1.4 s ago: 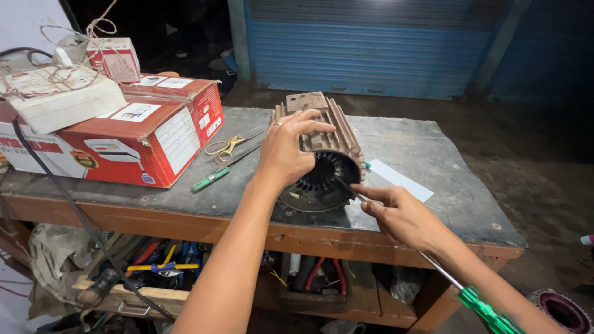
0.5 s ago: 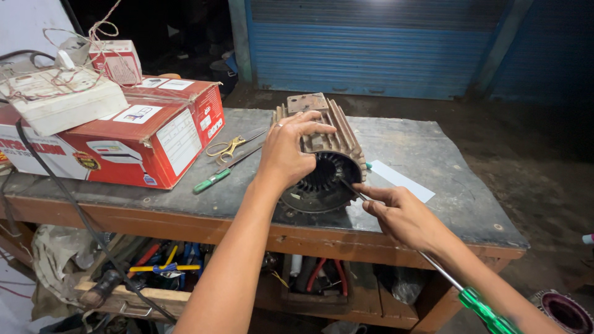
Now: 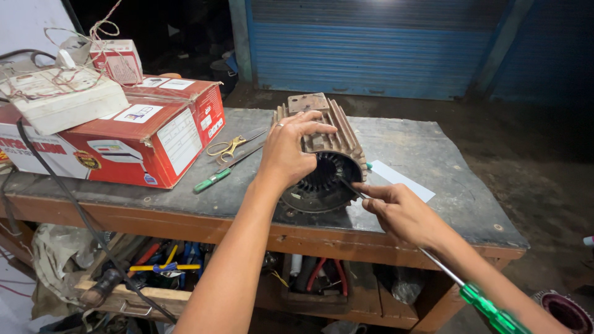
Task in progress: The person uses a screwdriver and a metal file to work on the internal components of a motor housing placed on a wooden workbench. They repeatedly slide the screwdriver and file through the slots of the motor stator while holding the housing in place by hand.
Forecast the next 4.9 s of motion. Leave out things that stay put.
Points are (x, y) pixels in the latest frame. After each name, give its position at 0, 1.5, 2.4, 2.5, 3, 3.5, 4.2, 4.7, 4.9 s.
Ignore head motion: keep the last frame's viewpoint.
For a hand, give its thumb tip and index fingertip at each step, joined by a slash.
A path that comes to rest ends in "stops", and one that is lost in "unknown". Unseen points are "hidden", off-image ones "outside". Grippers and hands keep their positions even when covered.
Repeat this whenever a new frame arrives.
long green-handled screwdriver: (438, 264) (465, 240) (468, 231) (464, 237) (436, 259) (466, 248) (447, 257) (433, 266) (433, 265)
left hand: (321, 156)/(334, 129) (318, 154)/(332, 128) (331, 154)/(340, 128) (326, 153)/(342, 127) (332, 154)/(339, 127) (314, 153)/(336, 126) (311, 152)/(335, 127) (315, 153)/(335, 127) (326, 154)/(335, 127)
right hand: (364, 199)/(356, 184) (381, 198)/(355, 176) (376, 197)/(354, 183) (374, 198)/(353, 183) (364, 203)/(356, 184) (375, 204)/(353, 177) (365, 204)/(350, 178) (356, 200)/(349, 182) (359, 198)/(352, 189)

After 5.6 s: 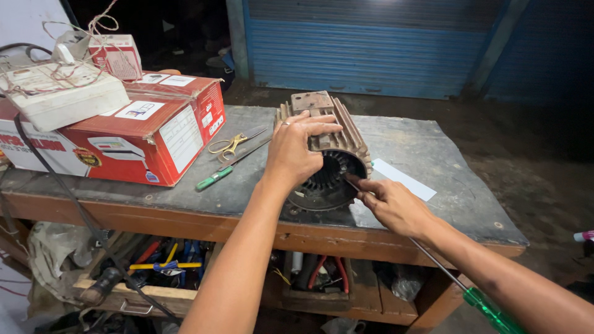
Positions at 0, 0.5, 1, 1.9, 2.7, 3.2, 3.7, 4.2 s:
long green-handled screwdriver: (434, 261) (433, 260) (433, 261) (415, 261) (430, 279) (432, 251) (400, 199) (358, 210)
left hand: (328, 152)/(339, 126) (323, 151)/(339, 126) (324, 152)/(338, 125) (330, 151)/(338, 126) (314, 154)/(339, 126) (309, 160)/(337, 132) (283, 148)/(298, 119) (239, 161)/(236, 161)
right hand: (359, 193)/(353, 185) (360, 194)/(351, 187) (361, 194)/(354, 191) (351, 183)/(351, 187) (352, 210)/(348, 197) (366, 201)/(356, 184) (361, 142)/(359, 127) (340, 158)/(346, 156)

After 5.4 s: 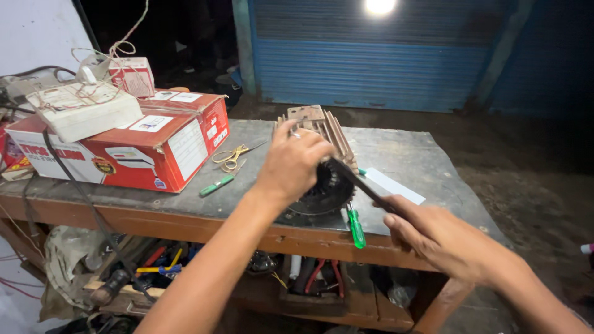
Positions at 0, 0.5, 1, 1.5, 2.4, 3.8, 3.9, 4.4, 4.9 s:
ribbed metal motor housing: (317, 161) (316, 161) (316, 162) (316, 162) (315, 163) (317, 162) (315, 160) (322, 146) (325, 151)
long flat metal file: (367, 190) (343, 232) (327, 237) (307, 218) (311, 231) (315, 238) (315, 237) (350, 216) (352, 208)
left hand: (313, 155)/(331, 152) (333, 168)/(342, 139) (335, 168)/(339, 139) (314, 165)/(339, 140) (311, 167)/(336, 144) (332, 169)/(359, 133) (340, 175)/(351, 161) (366, 146)/(367, 135) (349, 145)/(361, 132)
right hand: (389, 217)/(382, 211) (363, 274)/(355, 234) (331, 254)/(329, 221) (302, 225)/(300, 202) (310, 224)/(311, 203) (302, 204)/(301, 185) (302, 203)/(300, 184) (344, 209)/(333, 188) (354, 221)/(346, 200)

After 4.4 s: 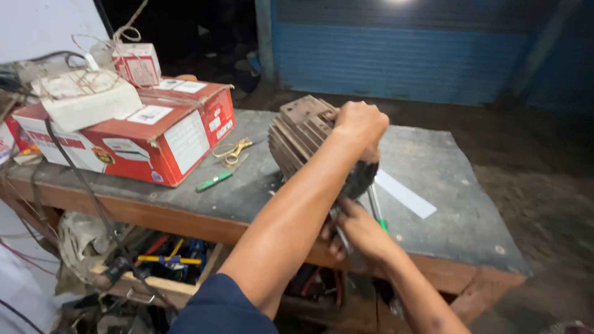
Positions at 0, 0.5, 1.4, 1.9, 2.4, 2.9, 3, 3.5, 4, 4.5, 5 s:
ribbed metal motor housing: (317, 148) (319, 154) (265, 168) (259, 173) (263, 173) stops
long flat metal file: (339, 227) (337, 220) (287, 198) (292, 215) (295, 231) (285, 204) (293, 213) (300, 223) (306, 229) (310, 232) (299, 208)
left hand: (365, 150)/(367, 138) (344, 149)/(359, 136) (248, 185)/(235, 168) (248, 177)/(257, 143) (256, 177)/(279, 145) (259, 174)/(283, 144) (257, 174)/(281, 144) (264, 177)/(285, 146) stops
right hand: (335, 218)/(327, 194) (343, 233)/(338, 207) (306, 232)/(291, 191) (302, 236)/(304, 227) (306, 255)/(312, 247) (290, 225)/(298, 224) (301, 236)/(307, 231) (311, 244)/(315, 239) (316, 245)/(320, 240) (318, 247)/(329, 254) (308, 232)/(311, 221)

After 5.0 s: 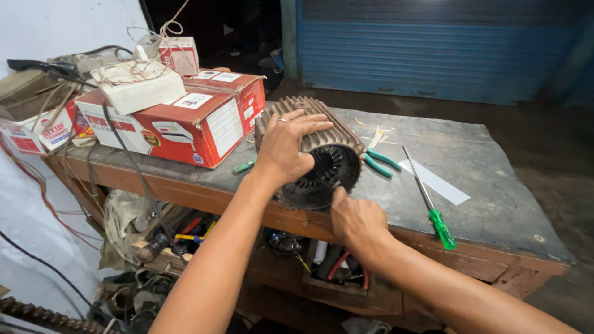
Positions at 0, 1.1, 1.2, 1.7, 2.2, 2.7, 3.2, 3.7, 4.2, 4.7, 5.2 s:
long flat metal file: (334, 188) (336, 199) (335, 197) (367, 207) (367, 209) (365, 208) (365, 212) (356, 210) (379, 228) (373, 226) (395, 211)
cream insulation strip: hidden hidden hidden hidden hidden hidden (313, 180) (313, 182) (318, 213) (323, 197) (329, 197)
left hand: (305, 153)/(329, 124) (306, 155)/(329, 126) (304, 154)/(330, 125) (314, 176)/(334, 150) (320, 186)/(317, 191) (320, 179)/(329, 184) (314, 184)/(308, 187) (314, 187)/(308, 193) (326, 201)/(330, 191) (326, 193)/(339, 198) (333, 210)/(345, 210)
right hand: (342, 210)/(345, 202) (350, 218)/(349, 207) (341, 216)/(345, 210) (345, 194)/(350, 209) (345, 196)/(348, 212) (341, 193)/(346, 207) (340, 193)/(343, 207) (338, 202)/(343, 214) (359, 220)/(356, 231) (357, 219)/(357, 231) (391, 213)/(395, 228)

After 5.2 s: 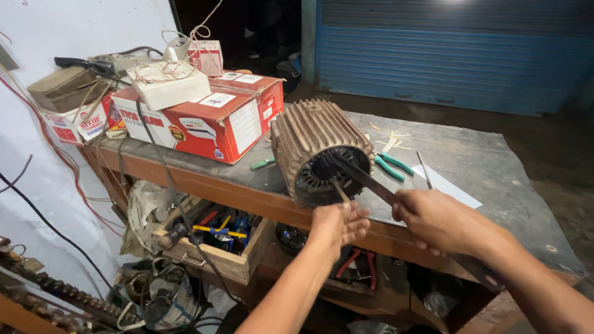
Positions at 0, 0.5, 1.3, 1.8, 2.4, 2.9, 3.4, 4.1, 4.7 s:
long flat metal file: (404, 207) (402, 208) (354, 234) (329, 208) (328, 191) (326, 177) (342, 214) (357, 221) (371, 228)
cream insulation strip: (342, 193) (333, 207) hidden hidden hidden hidden hidden hidden hidden
cream insulation strip: hidden hidden hidden hidden hidden hidden hidden (269, 106) (272, 188)
left hand: (345, 205)/(356, 206) (337, 231)/(329, 231) (330, 142)/(334, 124) (330, 141)/(333, 124) (330, 142)/(334, 126) (321, 137)/(328, 124) (268, 111)/(283, 120) (269, 100)/(274, 103) (271, 133)/(266, 130)
right hand: (400, 208)/(403, 223) (391, 205)/(399, 218) (356, 241)/(347, 201) (338, 242)/(339, 196) (338, 222)/(337, 186) (333, 207)/(332, 182) (333, 203)/(330, 177) (340, 197)/(328, 175) (365, 219)/(350, 182)

